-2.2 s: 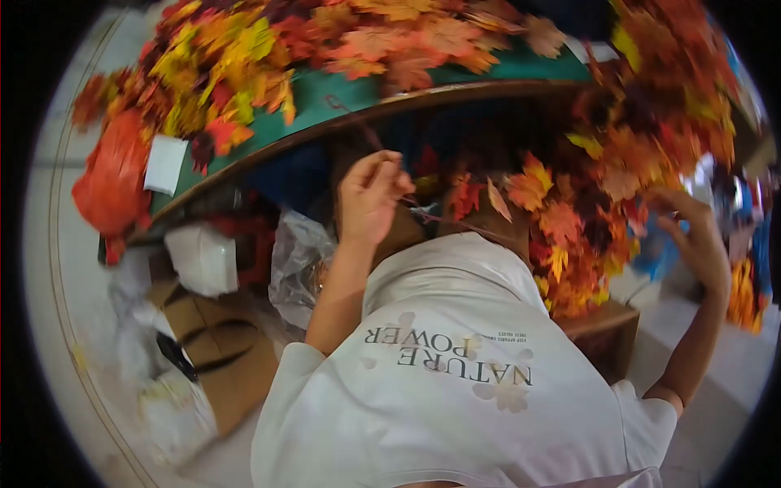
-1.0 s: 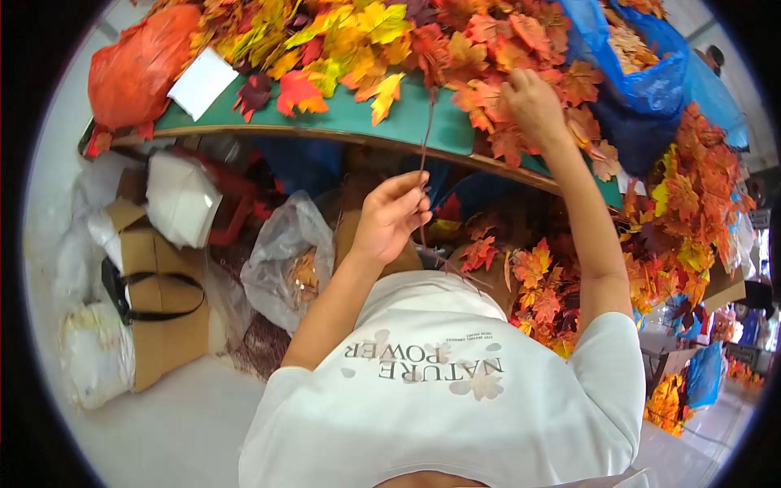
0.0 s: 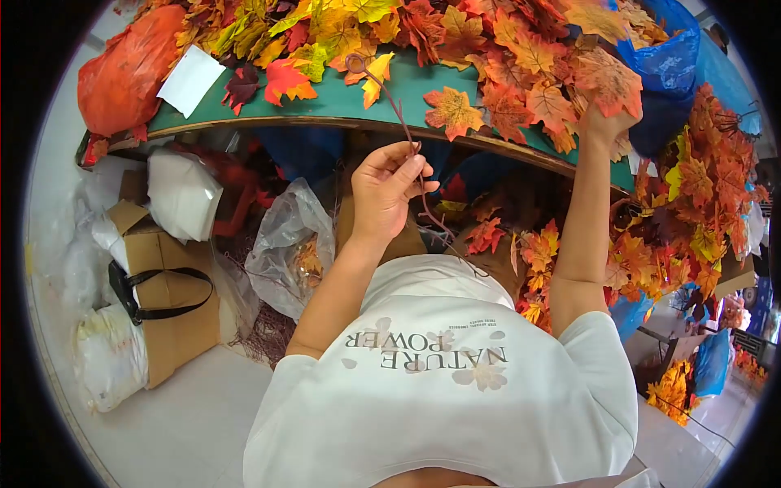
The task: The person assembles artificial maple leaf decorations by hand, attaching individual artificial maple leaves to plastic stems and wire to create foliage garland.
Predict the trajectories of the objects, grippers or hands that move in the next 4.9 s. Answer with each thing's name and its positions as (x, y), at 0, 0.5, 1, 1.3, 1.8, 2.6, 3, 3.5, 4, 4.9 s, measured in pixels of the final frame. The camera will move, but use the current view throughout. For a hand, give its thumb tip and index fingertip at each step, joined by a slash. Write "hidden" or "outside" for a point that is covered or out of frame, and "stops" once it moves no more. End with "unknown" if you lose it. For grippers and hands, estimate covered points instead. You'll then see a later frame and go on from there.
brown plastic branching stem: (416, 159) (447, 164) (450, 171) (452, 173) (445, 169) (340, 209) (349, 192) (335, 177) (357, 178) (404, 186)
speckled coral and orange leaf sprig: (603, 63) (476, 140) (473, 145) (476, 151) (469, 154) (302, 190) (318, 174) (294, 162) (293, 158) (354, 150)
speckled yellow leaf sprig: (370, 6) (370, 6) (370, 6) (370, 6) (370, 6) (370, 6) (370, 6) outside (432, 53) (407, 130)
left hand: (417, 160)/(418, 147) (445, 162)/(445, 157) (447, 164)/(445, 158) (451, 173)/(449, 167) (443, 173)/(444, 169) (335, 199)/(336, 193) (349, 190)/(351, 186) (340, 180)/(340, 170) (352, 168)/(348, 155) (403, 169)/(393, 155)
right hand: (606, 76)/(613, 67) (477, 141)/(469, 133) (479, 157)/(479, 143) (482, 165)/(479, 152) (464, 170)/(467, 157) (471, 101)/(457, 82) (480, 74)/(478, 71) (360, 22)/(357, 18) (430, 62)/(433, 52) (423, 145)/(411, 152)

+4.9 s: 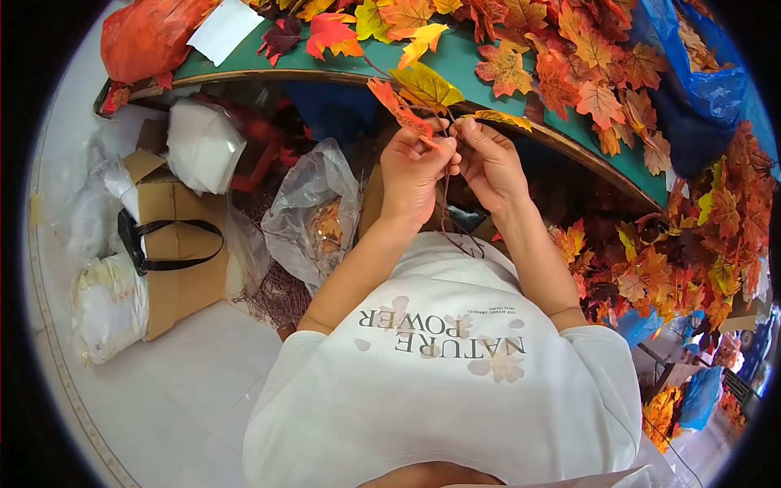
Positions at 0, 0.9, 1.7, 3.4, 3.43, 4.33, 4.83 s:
brown plastic branching stem: (448, 159) (446, 162) (451, 154) (449, 142) (450, 142) (455, 165) (447, 165)
speckled coral and orange leaf sprig: (403, 112) (414, 108) (415, 102) (420, 105) (422, 104) (451, 113) (420, 121)
speckled yellow leaf sprig: (458, 101) (467, 105) (478, 116) (490, 127) (491, 127) (492, 132) (474, 144)
right hand: (474, 119)/(460, 124) (469, 126)/(461, 130) (467, 134)/(465, 131) (462, 138)/(459, 129) (463, 138)/(459, 129) (466, 143)/(467, 134) (454, 150)/(456, 140)

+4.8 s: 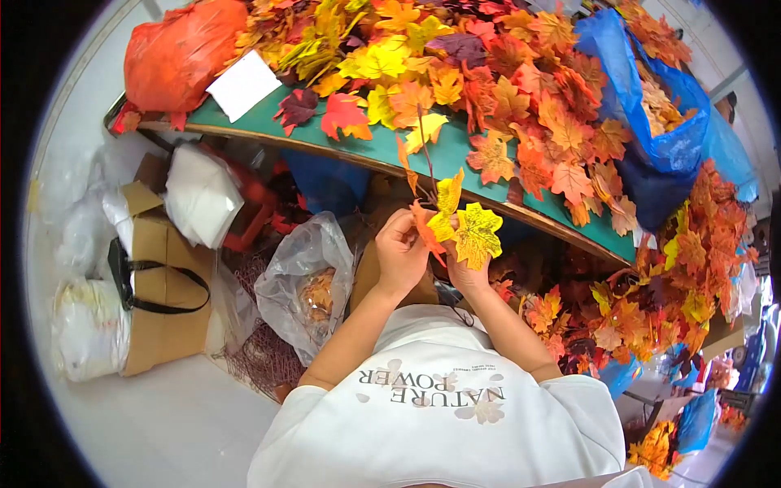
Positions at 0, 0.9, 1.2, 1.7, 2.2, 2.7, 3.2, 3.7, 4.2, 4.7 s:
brown plastic branching stem: (439, 244) (443, 253) (448, 259) (445, 261) (383, 255) (373, 269) (381, 261) (373, 265) (376, 249) (434, 231)
speckled coral and orange leaf sprig: (419, 205) (427, 194) (430, 202) (431, 194) (351, 191) (343, 185) (353, 185) (368, 188) (323, 213) (382, 179)
speckled yellow leaf sprig: (464, 226) (459, 228) (469, 229) (465, 221) (366, 214) (340, 217) (358, 205) (357, 207) (345, 188) (394, 157)
golden orange leaf sprig: (552, 30) (552, 30) (552, 30) (552, 30) (552, 30) (552, 30) (552, 30) (539, 27) (537, 34) (489, 173)
left hand: (433, 226)/(433, 218) (437, 225)/(436, 215) (441, 228)/(442, 218) (443, 221)/(441, 206) (381, 230)/(374, 218) (357, 235)/(355, 227) (374, 240)/(376, 232) (368, 242)/(371, 234) (378, 235)/(377, 213) (431, 216)/(431, 203)
right hand: (445, 231)/(447, 222) (445, 235)/(447, 226) (456, 234)/(451, 227) (450, 230)/(448, 219) (477, 182)/(487, 155) (552, 116)/(554, 92) (537, 130)/(526, 88) (528, 24)/(522, 4) (544, 34)/(531, 41) (469, 190)/(468, 180)

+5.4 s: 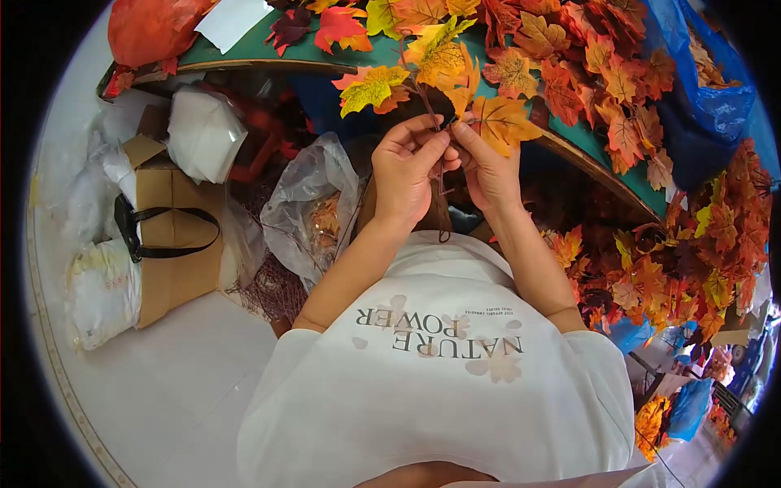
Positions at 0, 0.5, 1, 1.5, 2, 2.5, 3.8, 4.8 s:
brown plastic branching stem: (439, 152) (435, 162) (421, 150) (399, 163) (406, 167) (372, 158) (408, 158) (448, 150)
speckled coral and orange leaf sprig: (384, 91) (381, 87) (351, 88) (349, 55) (336, 61) (332, 56) (344, 54) (364, 38)
speckled yellow leaf sprig: (403, 71) (401, 75) (345, 58) (298, 86) (315, 112) (291, 100) (320, 110) (337, 66)
golden orange leaf sprig: (482, 107) (472, 124) (413, 75) (336, 115) (347, 130) (294, 112) (325, 117) (383, 92)
left hand: (443, 135)/(439, 118) (430, 134)/(431, 126) (386, 148)/(399, 139) (400, 154)/(408, 154) (407, 167)/(409, 162) (368, 156)/(370, 150) (415, 165)/(414, 159) (453, 162)/(454, 151)
right hand: (463, 126)/(465, 114) (453, 136)/(453, 123) (430, 170)/(418, 161) (427, 180)/(429, 156) (455, 52)/(460, 36) (464, 60)/(462, 39) (542, 99)/(533, 80) (550, 85)/(549, 72)

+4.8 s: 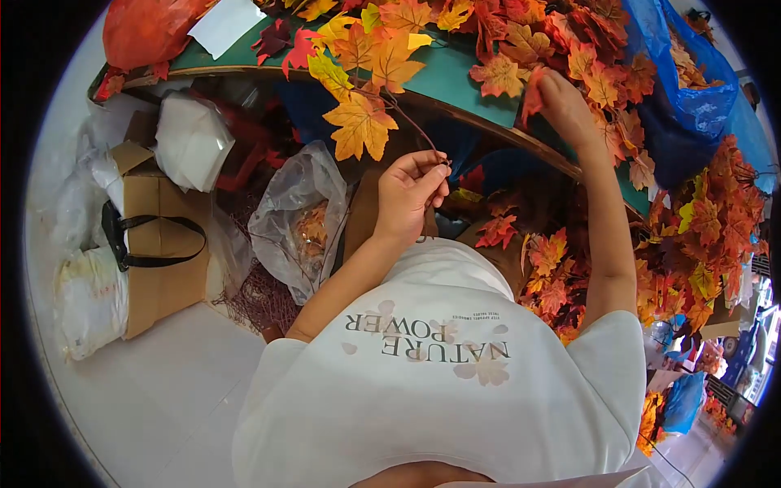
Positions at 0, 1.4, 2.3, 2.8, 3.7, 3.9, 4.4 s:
brown plastic branching stem: (437, 156) (434, 156) (437, 156) (432, 154) (403, 183) (388, 163) (384, 167)
speckled coral and orange leaf sprig: (358, 46) (358, 48) (362, 48) (356, 44) hidden hidden (318, 113)
speckled yellow leaf sprig: (331, 73) (331, 61) (337, 50) (325, 62) (306, 167) (301, 175) (281, 133)
golden orange leaf sprig: (375, 100) (371, 92) (377, 89) (368, 89) (323, 180) (323, 169) (324, 141)
orange and red leaf sprig: (514, 83) (461, 124) (465, 124) (476, 143) (363, 146) (341, 130) (353, 131)
left hand: (442, 168)/(443, 157) (441, 158)/(438, 148) (443, 159)/(440, 149) (433, 161)/(433, 153) (403, 179)/(407, 178) (391, 167)/(397, 163) (381, 164)/(388, 159)
right hand: (534, 92)/(534, 80) (458, 148)/(460, 142) (458, 151)/(463, 144) (443, 162)/(448, 156) (436, 195)/(429, 179) (440, 163)/(435, 152) (443, 54)/(449, 40)

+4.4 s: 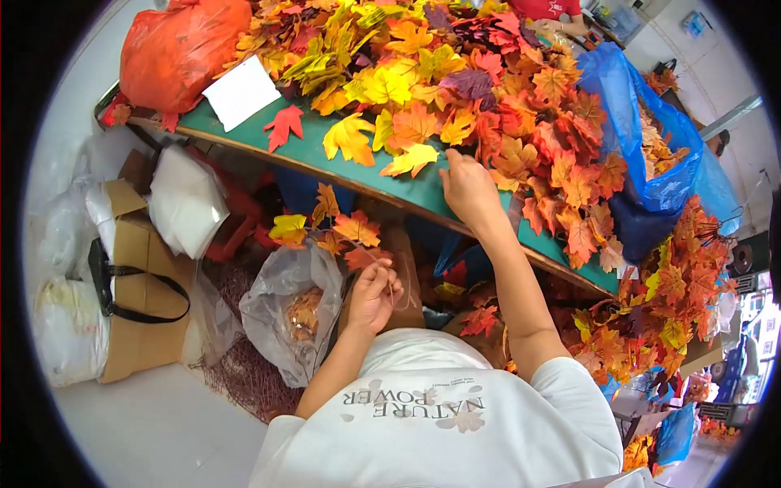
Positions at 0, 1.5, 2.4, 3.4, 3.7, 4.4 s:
brown plastic branching stem: (384, 271) (437, 281) (435, 279) (416, 275) (410, 274) (387, 272)
speckled coral and orange leaf sprig: (326, 213) (328, 257) (327, 251) (321, 242) (307, 262) hidden
speckled yellow leaf sprig: (289, 228) (333, 233) (336, 228) (324, 223) (302, 244) hidden
golden orange leaf sprig: (330, 242) (371, 244) (375, 242) (364, 235) (342, 228) hidden
orange and red leaf sprig: (361, 239) (371, 274) (371, 274) (356, 271) (342, 268) (364, 225)
red and purple leaf sprig: hidden (445, 250) (450, 253) (432, 250) (418, 235) (327, 247)
left hand: (382, 268)/(388, 263) (439, 280)/(428, 257) (441, 278)/(430, 257) (417, 269)/(410, 258) (406, 258)/(399, 245) (375, 264)/(377, 260)
right hand: (444, 167)/(449, 153) (450, 260)/(447, 261) (453, 264)/(451, 259) (421, 275)/(423, 263) (419, 289)/(412, 279) (404, 286)/(405, 277)

